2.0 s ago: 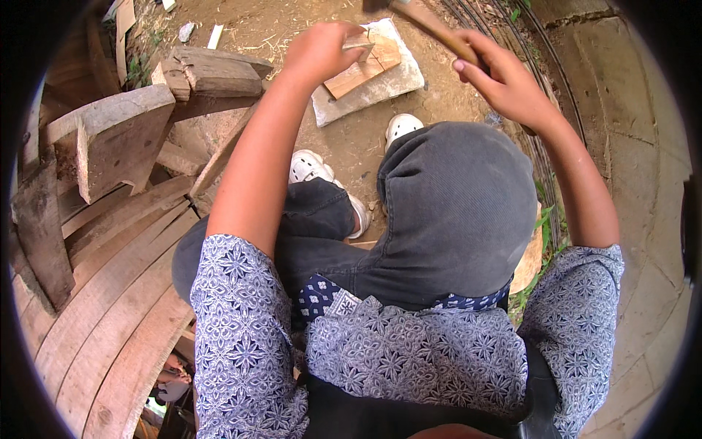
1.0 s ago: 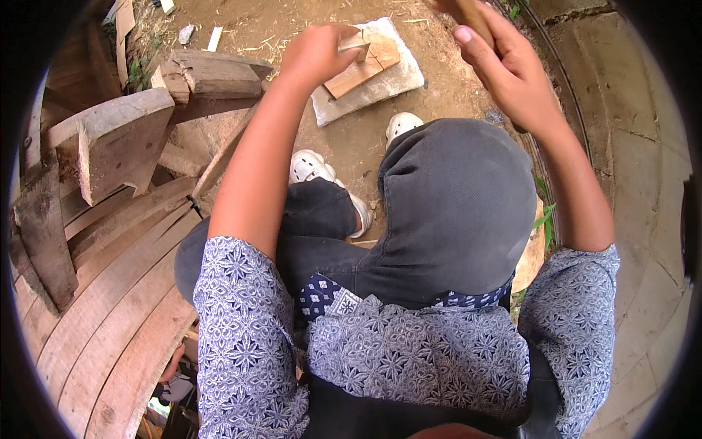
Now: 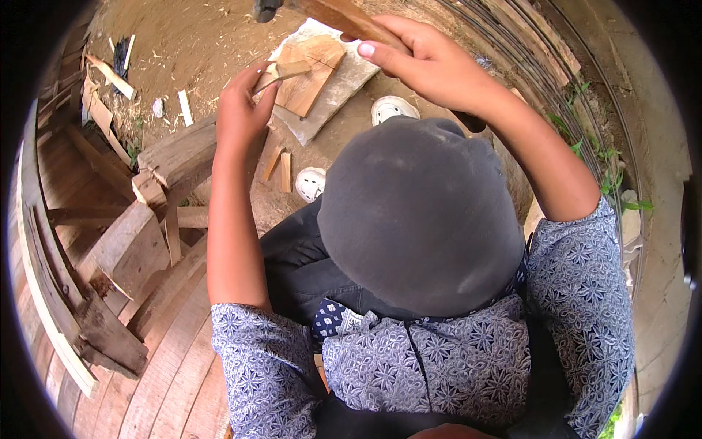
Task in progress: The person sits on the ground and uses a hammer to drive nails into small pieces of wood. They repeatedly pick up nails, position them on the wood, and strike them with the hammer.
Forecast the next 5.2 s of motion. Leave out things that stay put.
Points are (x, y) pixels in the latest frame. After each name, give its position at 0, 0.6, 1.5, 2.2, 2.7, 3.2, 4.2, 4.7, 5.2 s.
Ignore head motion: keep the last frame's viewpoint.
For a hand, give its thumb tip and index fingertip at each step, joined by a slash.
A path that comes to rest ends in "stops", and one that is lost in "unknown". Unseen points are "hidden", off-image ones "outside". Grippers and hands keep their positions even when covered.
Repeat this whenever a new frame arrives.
claw hammer with wooden handle: (356, 24) (287, 51) (286, 44) (287, 41) (353, 5) (310, 24) (324, 13) (340, 43) outside
small pale wood strip with nail: (274, 75) (264, 84) (264, 78) (267, 75) (284, 63) (283, 63) (286, 63) (289, 62) (282, 64)
left hand: (276, 82)/(267, 63) (275, 87)/(269, 68) (277, 81)/(268, 66) (280, 78)/(269, 64) (294, 65)/(280, 49) (292, 71)/(279, 55) (290, 71)/(279, 53) (296, 67)/(284, 50) (291, 70)/(279, 54)
right hand: (356, 46)/(348, 26) (293, 83)/(287, 59) (293, 75)/(289, 54) (295, 71)/(290, 50) (353, 40)/(355, 27) (332, 52)/(336, 35) (326, 46)/(326, 24) (351, 50)/(359, 39) (329, 16)/(338, 11)

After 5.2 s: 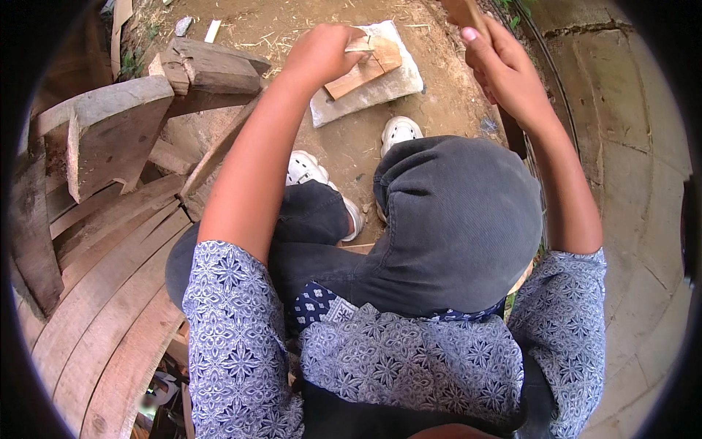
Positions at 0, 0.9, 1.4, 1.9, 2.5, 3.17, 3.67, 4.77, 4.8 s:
claw hammer with wooden handle: (476, 24) (437, 42) (473, 28) (486, 36) (456, 49) (428, 55) (388, 48) (379, 43) (379, 43)
right hand: (457, 36)/(451, 36) (437, 66)/(438, 56) (460, 45)/(461, 44) (462, 39)/(450, 19) (447, 64)/(441, 47) (423, 56)/(430, 54) (370, 67)/(376, 41) (363, 59)/(368, 41) (363, 59)/(368, 41)

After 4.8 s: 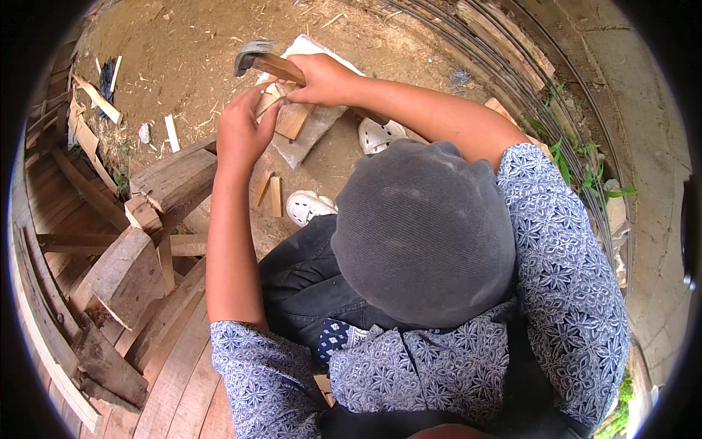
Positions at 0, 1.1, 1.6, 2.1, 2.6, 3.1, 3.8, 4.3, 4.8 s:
claw hammer with wooden handle: (292, 72) (318, 33) (300, 54) (295, 15) (319, 56) (330, 7) (337, 60) (338, 56) (433, 68)
small pale wood strip with nail: (267, 101) (270, 95) (279, 90) (275, 93) (282, 90) (275, 90) (238, 105) (236, 84) (303, 98)
small pale wood strip: (285, 90) (272, 106) (275, 111) (268, 116) (271, 112) (274, 109) (279, 83) (291, 73) (405, 67)
left hand: (281, 101)/(269, 86) (278, 100)/(266, 83) (286, 97)/(277, 80) (283, 97)/(271, 80) (291, 94)/(279, 77) (284, 94)/(269, 79) (223, 82)/(252, 60) (237, 87)/(243, 77) (314, 100)/(300, 87)
right hand: (287, 96)/(283, 77) (308, 63)/(312, 48) (297, 75)/(317, 64) (295, 42)/(309, 35) (320, 75)/(328, 59) (314, 33)/(323, 30) (310, 98)/(312, 68) (317, 85)/(328, 63) (413, 80)/(431, 68)

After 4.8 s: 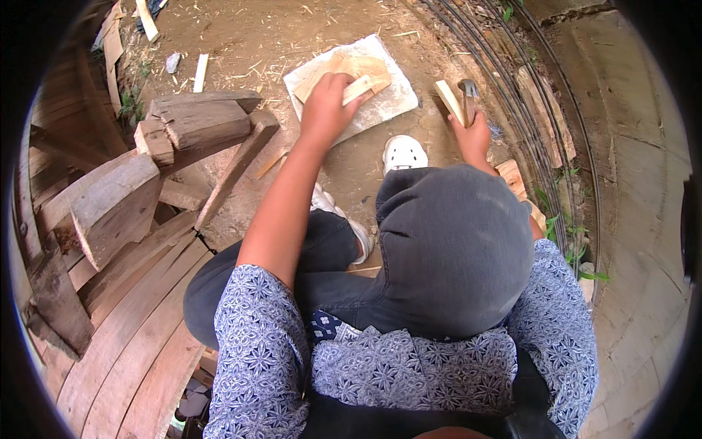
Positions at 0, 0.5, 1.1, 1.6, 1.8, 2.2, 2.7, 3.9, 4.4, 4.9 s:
claw hammer with wooden handle: (469, 112) (458, 113) (426, 96) (401, 79) (387, 44) outside (368, 39) (381, 55) (436, 80) (462, 112)
small pale wood strip with nail: (352, 92) (346, 72) (343, 64) (343, 65) (340, 67) (342, 65) (350, 62) (349, 60) (326, 50) (313, 45)
small pale wood strip: (450, 102) (444, 109) hidden hidden hidden (435, 120) (435, 120) (435, 120) (443, 116) (447, 114)
left hand: (361, 98)/(353, 81) (356, 78)/(345, 62) (349, 70)/(336, 59) (350, 70)/(335, 62) (347, 72)/(333, 65) (350, 69)/(333, 63) (359, 67)/(344, 59) (356, 68)/(342, 60) (324, 56)/(320, 55) (314, 40)/(309, 42)
right hand: (449, 115)/(467, 111) (447, 120)/(452, 119) (417, 102)/(415, 92) (394, 85)/(394, 68) (371, 48)/(368, 24) (327, 10)/outside (363, 31)/(369, 24) (378, 59)/(376, 44) (418, 88)/(427, 71) (452, 127)/(465, 116)

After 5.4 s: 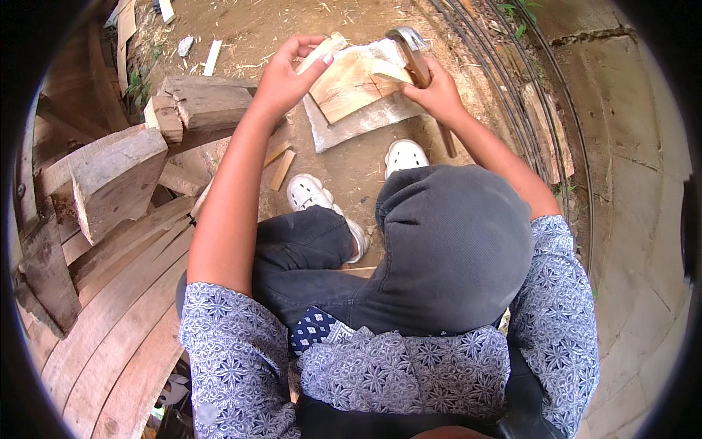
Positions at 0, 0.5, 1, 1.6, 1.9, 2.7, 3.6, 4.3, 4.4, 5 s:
claw hammer with wooden handle: (420, 75) (394, 65) (387, 66) (386, 67) (385, 67) (382, 72) (383, 71) (385, 71) (383, 71) (407, 64)
small pale wood strip with nail: (319, 54) (328, 58) (329, 56) (326, 57) (327, 57) (332, 61) (332, 63) (335, 61) (334, 62) (345, 60)
small pale wood strip: (393, 72) (370, 61) (367, 63) (363, 65) (364, 63) (363, 69) (364, 69) (366, 70) (364, 70) (384, 71)
left hand: (329, 59)/(320, 45) (337, 60)/(333, 48) (342, 58)/(333, 51) (340, 60)/(329, 52) (341, 60)/(329, 45) (347, 68)/(333, 50) (348, 69)/(334, 51) (350, 69)/(334, 50) (349, 68)/(333, 50) (361, 65)/(342, 48)
right hand: (402, 84)/(410, 67) (371, 76)/(375, 59) (364, 79)/(368, 63) (365, 78)/(368, 63) (363, 79)/(367, 62) (361, 82)/(367, 66) (361, 82)/(367, 66) (360, 82)/(368, 64) (360, 82)/(366, 67) (385, 67)/(389, 63)

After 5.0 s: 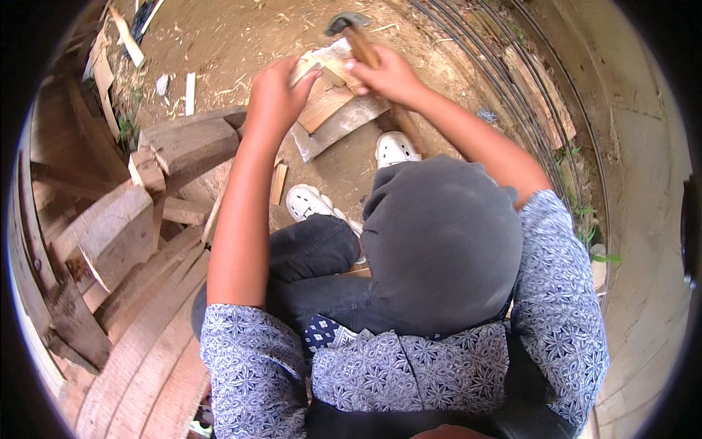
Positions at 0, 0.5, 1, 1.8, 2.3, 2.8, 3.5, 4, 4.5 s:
claw hammer with wooden handle: (369, 57) (360, 49) (358, 18) (361, 21) (357, 56) (367, 17) (393, 29) (429, 67) (413, 46)
small pale wood strip with nail: (303, 70) (312, 68) (318, 67) (319, 68) (317, 71) (322, 67) (320, 74) (279, 90) (303, 57)
small pale wood strip: (341, 72) (333, 77) (331, 80) (332, 80) (334, 80) (334, 78) (336, 81) (322, 83) (358, 62)
left hand: (319, 72)/(298, 59) (326, 71)/(304, 55) (327, 74)/(317, 61) (331, 75)/(316, 58) (328, 77)/(310, 59) (332, 76)/(320, 60) (327, 81)/(312, 60) (289, 99)/(286, 77) (315, 66)/(311, 44)
right hand: (345, 66)/(351, 60) (356, 64)/(352, 41) (338, 43)/(346, 18) (342, 51)/(340, 21) (353, 63)/(357, 46) (347, 47)/(350, 25) (377, 50)/(375, 22) (407, 80)/(411, 53) (382, 75)/(395, 20)

